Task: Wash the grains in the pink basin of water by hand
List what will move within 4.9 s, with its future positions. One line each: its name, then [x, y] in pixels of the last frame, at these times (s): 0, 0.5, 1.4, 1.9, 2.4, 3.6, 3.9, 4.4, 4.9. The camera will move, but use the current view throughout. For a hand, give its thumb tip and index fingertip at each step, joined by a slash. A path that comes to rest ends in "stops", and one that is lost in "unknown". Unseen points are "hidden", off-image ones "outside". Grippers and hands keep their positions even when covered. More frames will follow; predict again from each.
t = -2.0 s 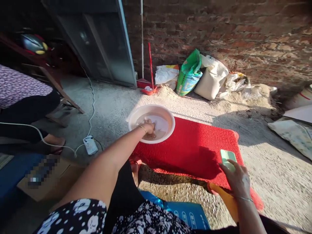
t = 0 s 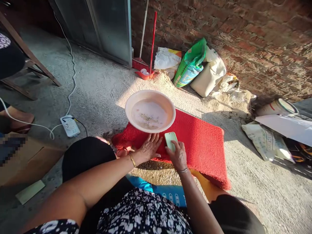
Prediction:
light green scrub brush: [171, 141] [226, 163] [233, 180] [225, 184] hidden hidden [190, 119] [202, 127] [228, 142]
left hand: [160, 155]/[161, 137] [161, 157]/[170, 142] stops
right hand: [167, 146]/[170, 141] [218, 164]/[225, 165] [223, 180]/[230, 180] [226, 180]/[227, 180] unknown

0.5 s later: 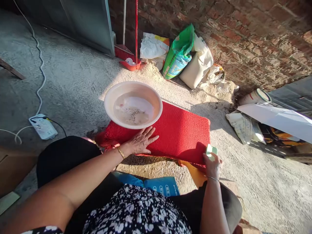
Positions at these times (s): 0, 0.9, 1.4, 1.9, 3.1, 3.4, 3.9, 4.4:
light green scrub brush: [212, 152] [217, 166] [210, 171] hidden hidden [178, 112] [190, 120] [213, 133]
right hand: [204, 153]/[211, 154] [209, 168]/[215, 167] [211, 167]/[212, 168] unknown

